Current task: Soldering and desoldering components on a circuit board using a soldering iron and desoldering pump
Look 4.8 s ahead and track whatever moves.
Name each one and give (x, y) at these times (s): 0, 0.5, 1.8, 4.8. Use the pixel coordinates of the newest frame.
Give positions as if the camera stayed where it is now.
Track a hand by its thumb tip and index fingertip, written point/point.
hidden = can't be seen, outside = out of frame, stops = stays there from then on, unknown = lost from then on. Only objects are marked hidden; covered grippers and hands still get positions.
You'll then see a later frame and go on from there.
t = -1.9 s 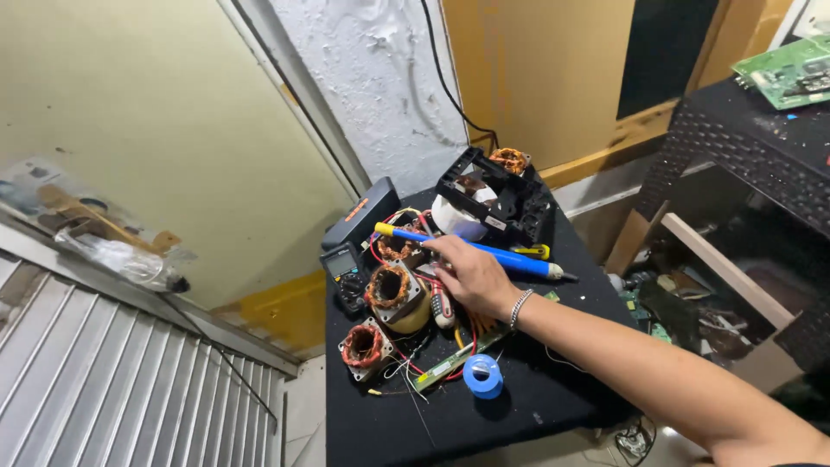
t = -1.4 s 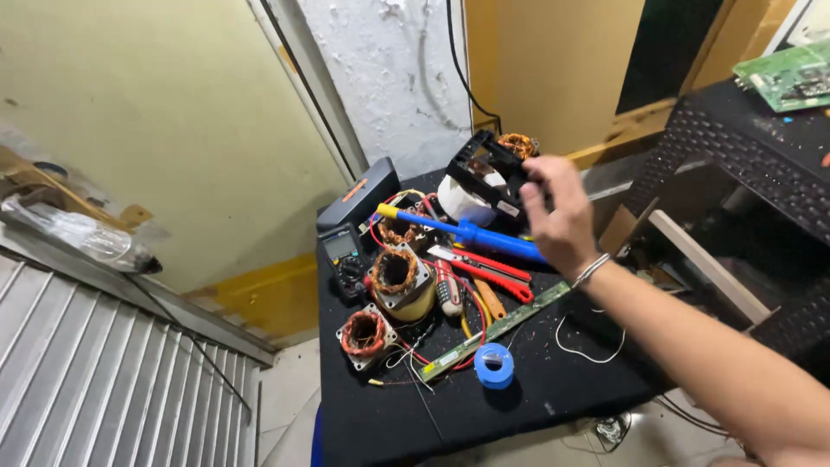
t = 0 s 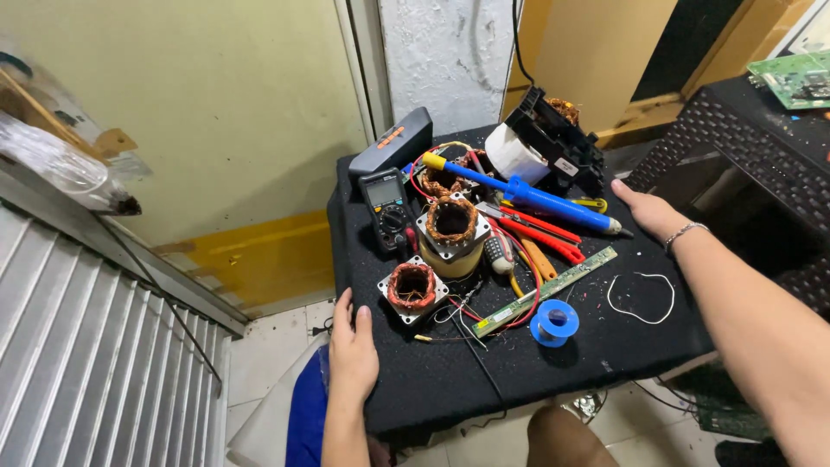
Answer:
left hand: (362, 311)/(350, 291) (359, 312)/(345, 295) (374, 383)/(341, 368) unknown
right hand: (614, 183)/(616, 213) (604, 170)/(607, 192) (603, 184)/(602, 193) (614, 189)/(612, 201)

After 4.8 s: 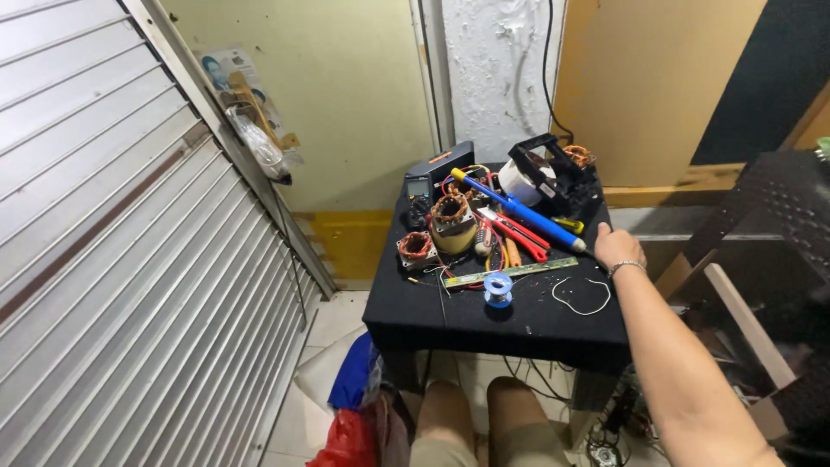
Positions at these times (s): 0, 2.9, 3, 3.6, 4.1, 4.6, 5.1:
right hand: (604, 221)/(613, 235) (598, 223)/(605, 247) (598, 223)/(605, 247) (608, 219)/(619, 236) (614, 219)/(615, 244) (663, 310)/(646, 316) (625, 304)/(616, 322)

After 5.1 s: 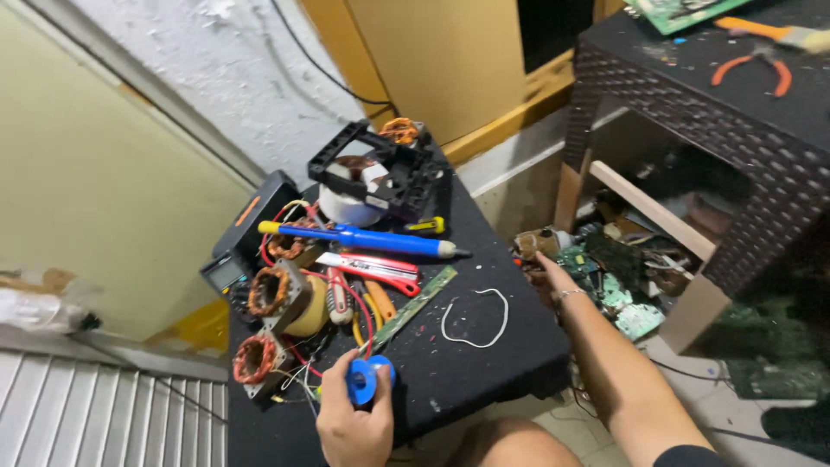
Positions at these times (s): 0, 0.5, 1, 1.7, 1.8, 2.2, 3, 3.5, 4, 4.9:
blue spool of solder wire: (367, 381) (370, 376) (373, 377) (351, 381) (349, 384) (361, 388) (365, 376) (375, 363) (384, 365) (386, 360)
orange and black soldering iron: (521, 262) (532, 252) (543, 241) (587, 205) (588, 194) (523, 193) (473, 251) (475, 245) (476, 251) (470, 257)
left hand: (381, 366)/(355, 351) (382, 356)/(359, 349) (382, 360)/(359, 359) (364, 376)/(335, 378) (359, 380)/(335, 380) (361, 385)/(359, 382) (368, 369)/(364, 370) (375, 352)/(371, 358) (378, 353)/(375, 359) (385, 350)/(382, 356)
right hand: (536, 251)/(538, 274) (508, 249)/(499, 249) (543, 235)/(533, 231) (627, 206)/(614, 214) (633, 201)/(610, 193) (548, 180)/(541, 179) (479, 224)/(485, 236) (483, 222)/(484, 232) (484, 223)/(482, 233) (474, 231)/(476, 237)

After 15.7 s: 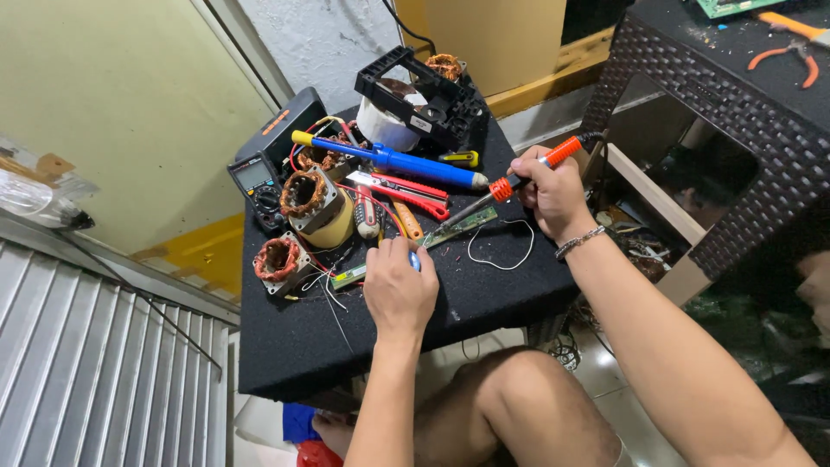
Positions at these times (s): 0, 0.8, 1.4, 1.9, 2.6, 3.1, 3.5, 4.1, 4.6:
left hand: (421, 252)/(415, 254) (419, 253)/(413, 254) (424, 254)/(418, 257) (424, 253)/(418, 256) (425, 250)/(420, 250) (426, 249)/(421, 249) (420, 253)/(411, 240) (429, 254)/(420, 237) (429, 253)/(419, 238)

